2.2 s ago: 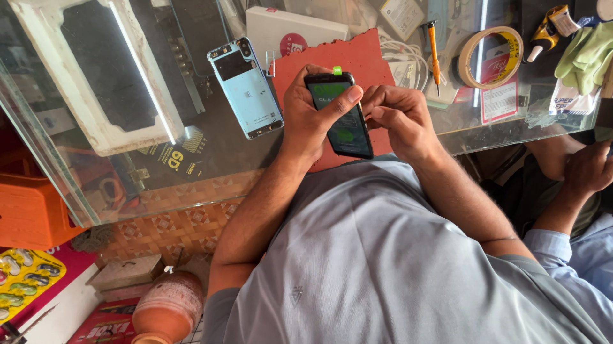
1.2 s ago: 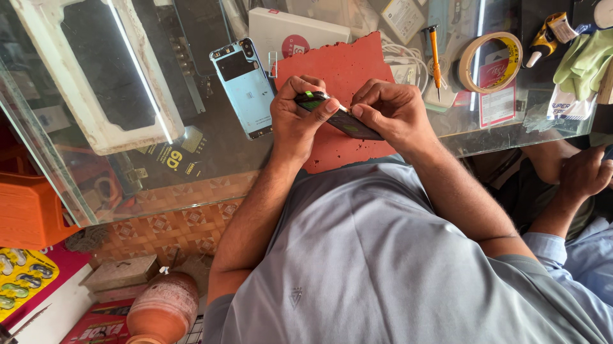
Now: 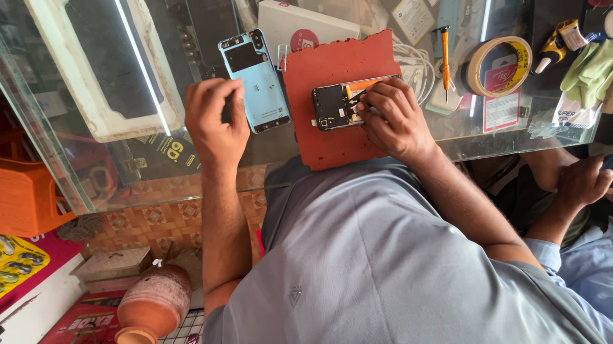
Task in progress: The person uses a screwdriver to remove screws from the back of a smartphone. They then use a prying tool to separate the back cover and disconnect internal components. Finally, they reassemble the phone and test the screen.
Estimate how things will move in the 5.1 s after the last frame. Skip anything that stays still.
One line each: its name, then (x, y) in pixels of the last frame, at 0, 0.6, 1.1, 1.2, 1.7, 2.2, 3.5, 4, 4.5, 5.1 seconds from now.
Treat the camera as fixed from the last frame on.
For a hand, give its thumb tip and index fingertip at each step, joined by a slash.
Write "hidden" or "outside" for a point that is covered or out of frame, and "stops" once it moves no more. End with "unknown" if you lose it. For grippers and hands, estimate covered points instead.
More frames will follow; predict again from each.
orange precision screwdriver: (445, 61) (445, 61) (446, 52) (447, 57) (416, 117) (393, 145) (415, 120) stops
left hand: (239, 88)/(237, 83) (269, 91)/(266, 90) (283, 98)/(277, 97) (294, 105)/(280, 100) (327, 129)/(306, 118) (352, 138)/(332, 126) (366, 120)/(387, 105) (372, 117)/(369, 96) (277, 88)/(272, 80) (285, 85)/(280, 86)
right hand: (364, 114)/(362, 108) (359, 131)/(354, 115) (448, 71)/(454, 55) (453, 69)/(456, 57) (403, 124)/(467, 103) (384, 146)/(426, 150) (415, 121)/(438, 123) (397, 117)/(429, 112) (401, 120)/(417, 117) (398, 118)/(431, 117)

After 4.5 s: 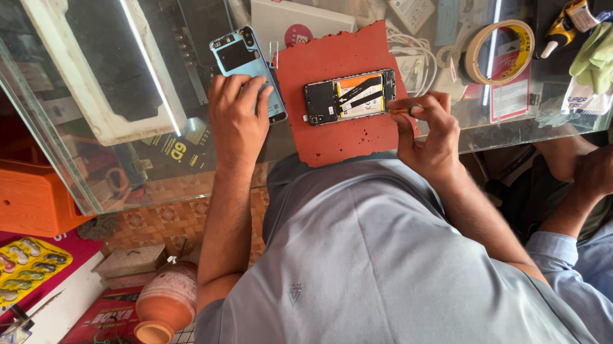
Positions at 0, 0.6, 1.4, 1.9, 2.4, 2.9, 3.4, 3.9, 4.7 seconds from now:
orange precision screwdriver: (402, 111) (405, 113) (402, 113) (409, 117) (404, 113) (350, 152) (336, 159) (317, 125) (307, 133)
left hand: (267, 87)/(261, 80) (274, 84)/(269, 85) (320, 112)/(313, 109) (319, 114)/(313, 112) (300, 131)/(277, 122) (318, 151)/(286, 143) (315, 149)/(288, 142) (303, 131)/(285, 118) (306, 135)/(282, 115)
right hand: (394, 114)/(409, 110) (391, 112)/(423, 109) (388, 121)/(423, 116) (387, 112)/(421, 109) (388, 113)/(430, 110) (341, 153)/(374, 148) (329, 158)/(353, 159) (324, 129)/(332, 125) (311, 140)/(323, 137)

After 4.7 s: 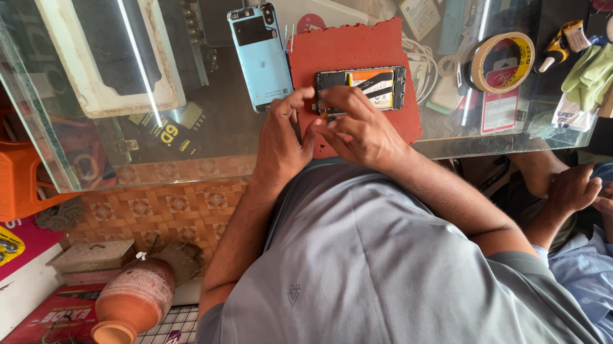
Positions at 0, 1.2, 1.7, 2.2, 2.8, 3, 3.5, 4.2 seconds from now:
left hand: (316, 123)/(299, 97) (325, 117)/(313, 76) (327, 117)/(313, 74) (328, 118)/(304, 82) (331, 119)/(307, 84) (331, 119)/(307, 88) (271, 104)/(266, 78) (249, 85)/(247, 75)
right hand: (324, 126)/(342, 123) (325, 128)/(332, 117) (315, 125)/(333, 116) (319, 122)/(335, 117) (327, 128)/(332, 123) (328, 132)/(325, 126) (337, 117)/(340, 120) (332, 123)/(342, 118)

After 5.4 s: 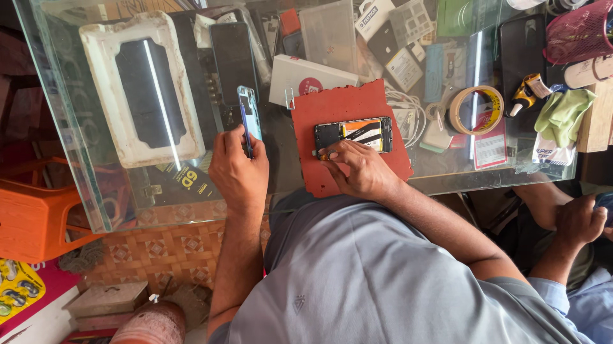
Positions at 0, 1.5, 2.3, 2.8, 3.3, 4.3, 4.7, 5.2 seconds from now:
light blue phone back cover: (249, 120) (259, 126) (344, 121) (352, 123) (366, 123) (317, 113) (312, 114) (329, 121)
orange precision screwdriver: (325, 156) (380, 117) (422, 94) stops
blue-handled small brush tool: hidden hidden hidden hidden (452, 116) (368, 148) (363, 158) (357, 121)
left hand: (247, 134)/(241, 127) (235, 134)/(240, 117) (298, 113)/(347, 104) (311, 117)/(353, 105) (329, 120)/(360, 95) (275, 123)/(312, 85) (275, 137)/(306, 91) (294, 126)/(323, 99)
right hand: (325, 160)/(336, 152) (378, 131)/(387, 98) unknown

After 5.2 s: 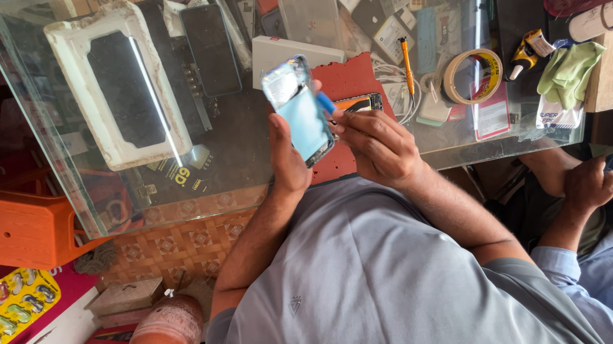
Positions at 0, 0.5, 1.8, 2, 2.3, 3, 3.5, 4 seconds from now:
light blue phone back cover: (298, 111) (238, 92) (235, 109) (290, 120) (283, 110) (296, 118) (313, 127) (320, 125)
blue-handled small brush tool: (330, 107) (395, 97) (378, 119) (335, 113) (324, 158) (440, 95) (437, 88) (437, 88)
left hand: (266, 119)/(299, 85) (259, 99)/(217, 74) (213, 118)/(237, 77) (270, 132)/(294, 95) (272, 120)/(292, 82) (275, 119)/(302, 82) (291, 109)/(327, 90) (297, 109)/(336, 90)
right hand: (352, 129)/(347, 128) (407, 100)/(410, 98) (398, 128)/(403, 121) (352, 136)/(357, 131) (335, 174)/(337, 166) (423, 80)/(435, 77) (572, 39)/(585, 31) outside

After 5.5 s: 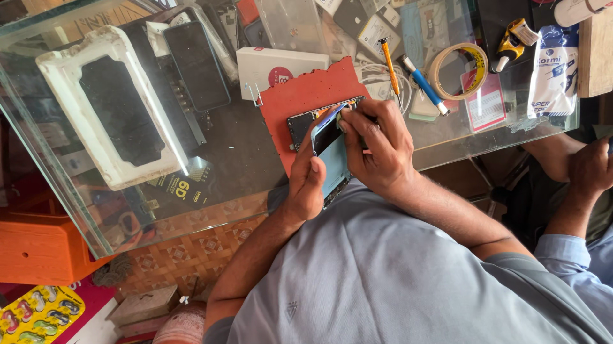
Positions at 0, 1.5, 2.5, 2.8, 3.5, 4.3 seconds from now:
light blue phone back cover: (330, 153) (263, 154) (350, 121) (398, 55) (381, 59) (381, 59)
orange precision screwdriver: (390, 69) (390, 69) (390, 69) (390, 69) (390, 69) (430, 14)
light green cleaning cloth: (342, 121) (358, 136) (541, 50) stops
left hand: (315, 161)/(330, 113) (237, 145)/(268, 123) (331, 127)/(330, 111) (240, 119)/(234, 111) (245, 127)/(235, 119) (238, 136)/(232, 132)
right hand: (345, 120)/(347, 111) (310, 160)/(298, 148) (360, 128)/(364, 109) (412, 61)/(416, 46) (329, 106)/(327, 95) (412, 44)/(408, 37)

